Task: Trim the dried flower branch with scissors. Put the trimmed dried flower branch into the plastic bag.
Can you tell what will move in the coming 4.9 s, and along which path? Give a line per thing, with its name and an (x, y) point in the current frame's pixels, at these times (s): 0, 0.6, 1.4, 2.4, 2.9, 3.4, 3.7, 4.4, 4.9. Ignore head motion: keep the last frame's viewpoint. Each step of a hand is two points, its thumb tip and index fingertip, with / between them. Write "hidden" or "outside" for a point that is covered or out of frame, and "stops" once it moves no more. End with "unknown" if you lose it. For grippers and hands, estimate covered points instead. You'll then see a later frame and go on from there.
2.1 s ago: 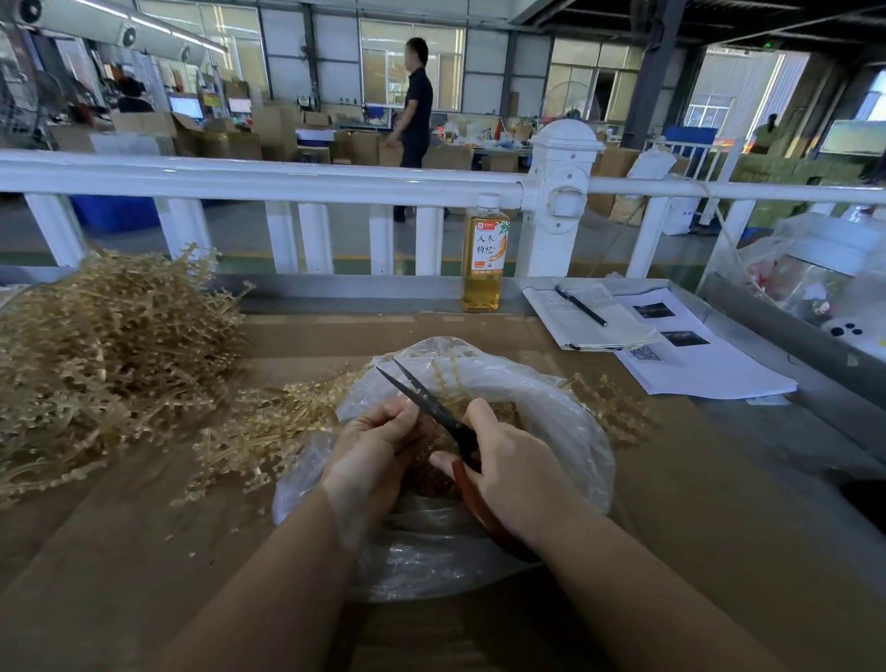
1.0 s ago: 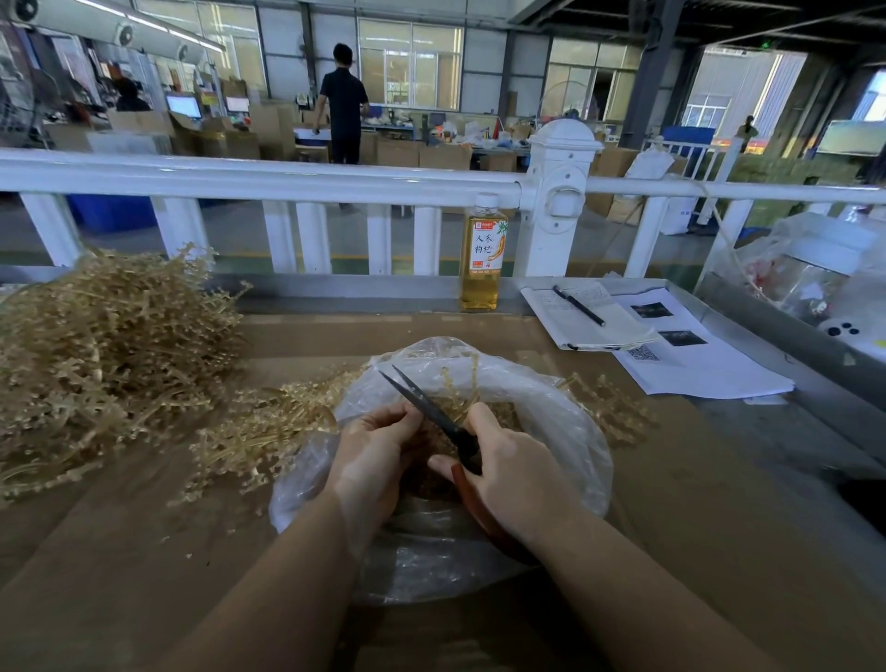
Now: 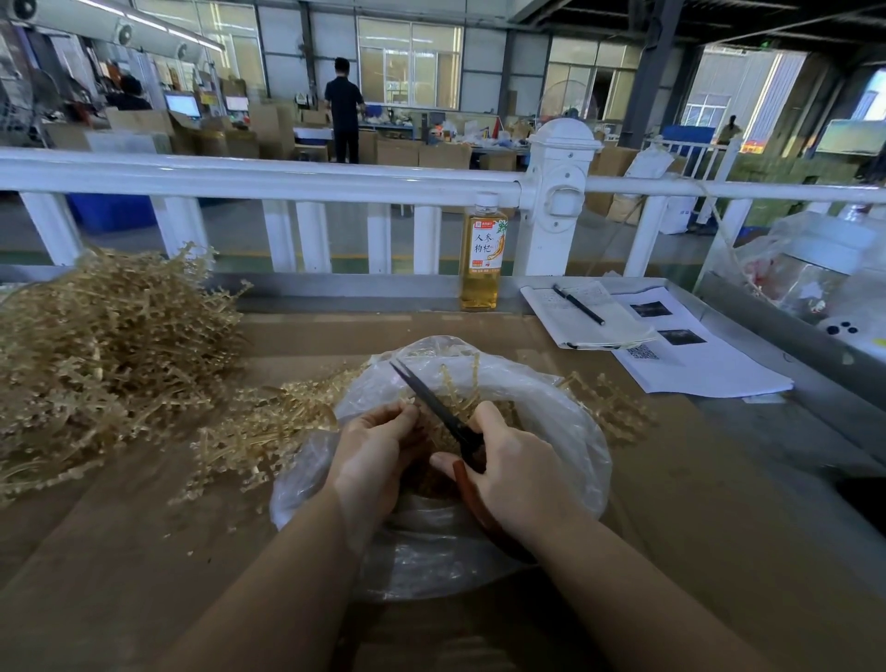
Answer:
red-handled scissors: (469, 442) (481, 421) (479, 471) (479, 471) (471, 431) (473, 432) (475, 432) (477, 432) (466, 427)
dried flower branch: (440, 391) (370, 375) (445, 381) (563, 380) (578, 382) stops
left hand: (418, 410)/(421, 411) (327, 377)/(352, 366) (427, 368)/(462, 380) (441, 394)/(456, 401) (391, 382)/(387, 375) (320, 417)/(320, 369) (335, 405)/(330, 393) (436, 420)/(436, 423) (393, 419)/(381, 379)
right hand: (429, 451)/(464, 431) (463, 436)/(478, 412) (456, 398)/(449, 388) (559, 386)/(564, 391) (459, 431)/(468, 413) (463, 437)/(480, 410) (462, 441)/(484, 418) (466, 440)/(483, 408) (452, 439)/(464, 389)

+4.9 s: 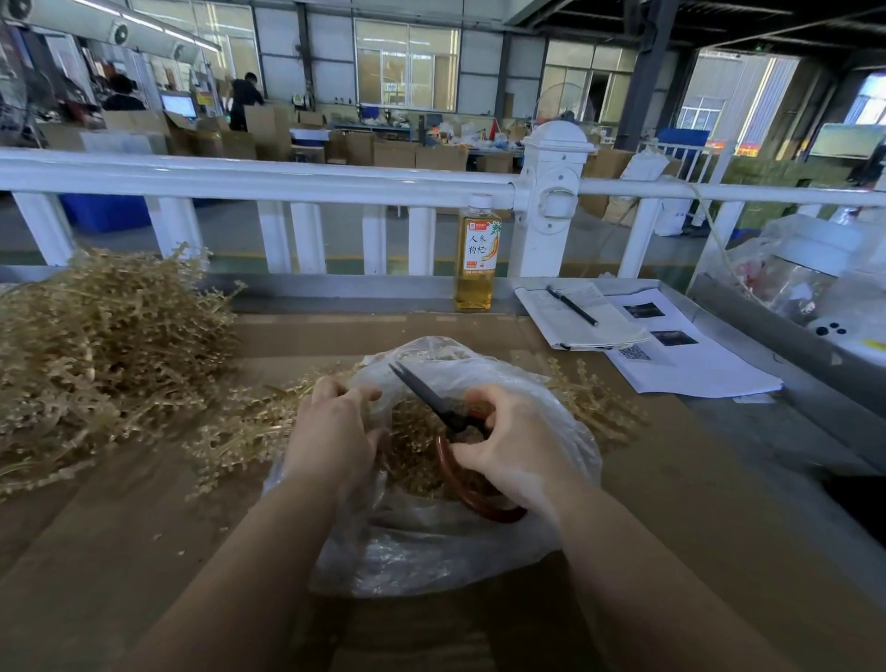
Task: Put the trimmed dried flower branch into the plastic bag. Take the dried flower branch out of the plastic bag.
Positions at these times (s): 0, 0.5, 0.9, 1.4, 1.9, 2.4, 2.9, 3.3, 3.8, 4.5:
red-handled scissors: (458, 427) (468, 400) (474, 368) (483, 368) (472, 373) (483, 362) (477, 372) (475, 376) (467, 407) (458, 408)
dried flower branch: (336, 381) (357, 347) (376, 359) (393, 382) (408, 435) (409, 396) (416, 399) (412, 403) stops
left hand: (386, 419)/(374, 379) (356, 347)/(360, 352) (371, 365)/(360, 348) (397, 391)/(396, 371) (442, 402)/(452, 414) (429, 408)/(431, 406) (461, 425)/(436, 399) (453, 422)/(436, 414) (444, 419)/(431, 410) (444, 418)/(439, 415)
right hand: (444, 438)/(457, 389) (454, 403)/(449, 382) (459, 378)/(458, 359) (467, 370)/(473, 359) (450, 383)/(465, 356) (463, 368)/(471, 341) (457, 380)/(469, 362) (459, 386)/(467, 366) (449, 420)/(458, 387) (439, 419)/(455, 393)

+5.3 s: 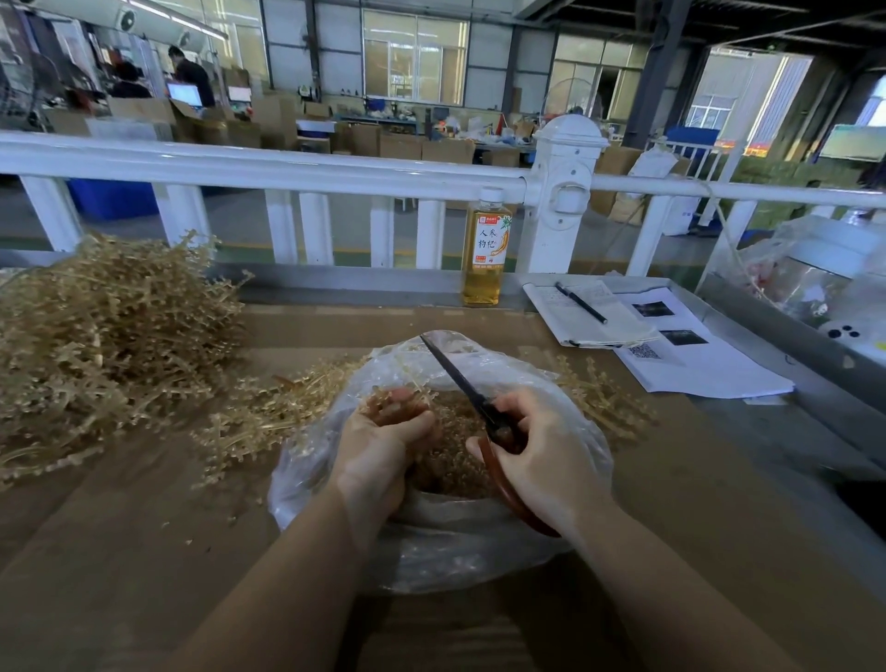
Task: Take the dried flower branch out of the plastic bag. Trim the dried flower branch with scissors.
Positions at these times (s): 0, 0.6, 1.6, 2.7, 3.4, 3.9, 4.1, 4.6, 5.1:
red-handled scissors: (496, 424) (472, 443) (474, 449) (478, 447) (477, 444) (477, 448) (476, 446) (474, 443) (472, 440)
dried flower branch: (404, 392) (393, 404) (392, 407) (396, 406) stops
left hand: (434, 419)/(419, 394) (423, 405)/(409, 395) (413, 409)/(408, 398) (428, 409)/(413, 391) (432, 413)/(416, 398) (420, 398)/(422, 390) (427, 404)/(428, 396) (432, 409)/(431, 401) (428, 403)/(436, 396)
right hand: (460, 438)/(481, 404) (434, 479)/(470, 434) (435, 483)/(467, 438) (439, 476)/(470, 440) (441, 465)/(473, 443) (441, 471)/(472, 444) (439, 474)/(470, 442) (438, 465)/(468, 440) (436, 464)/(468, 435)

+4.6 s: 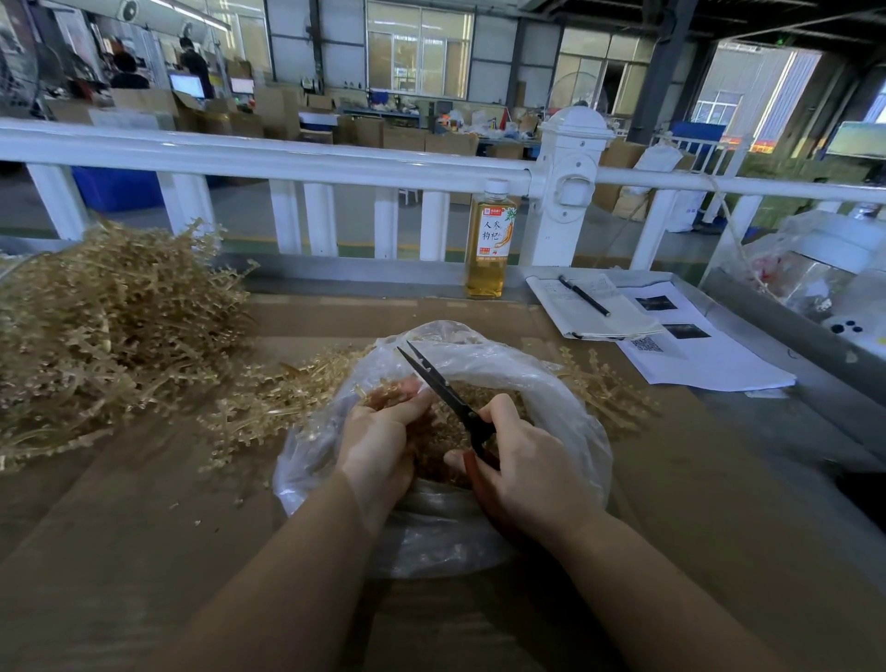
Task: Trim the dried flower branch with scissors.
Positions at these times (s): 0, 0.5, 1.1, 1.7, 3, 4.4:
left hand: (436, 397)/(435, 389) (431, 390)/(440, 384) (433, 393)/(433, 395) (438, 400)/(441, 402) (434, 398)/(433, 396) (433, 431)/(432, 395)
right hand: (442, 450)/(472, 426) (440, 450)/(472, 422) (435, 447)/(468, 422) (435, 445)/(468, 422) (439, 443)/(471, 417) (448, 432)/(483, 411)

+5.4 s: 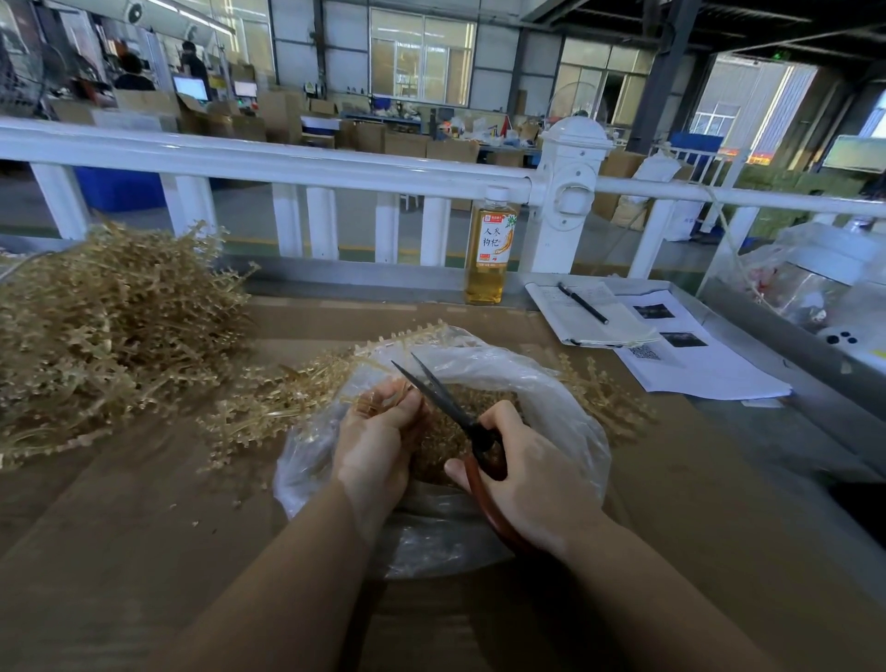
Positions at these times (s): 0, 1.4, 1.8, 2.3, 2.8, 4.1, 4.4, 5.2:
dried flower branch: (395, 374) (411, 386) (411, 386) (410, 384) (410, 384) (384, 390) (396, 393) (389, 396)
left hand: (423, 397)/(406, 392) (433, 404)/(438, 398) (431, 408)/(434, 393) (432, 409)/(437, 394) (433, 403)/(433, 391) (399, 386)/(389, 388) (425, 396)/(424, 389) (412, 389)/(411, 390)
right hand: (441, 461)/(472, 431) (439, 458)/(472, 428) (439, 454)/(474, 428) (431, 450)/(462, 420) (433, 442)/(466, 420) (442, 468)/(475, 435) (434, 443)/(461, 426) (441, 449)/(469, 431)

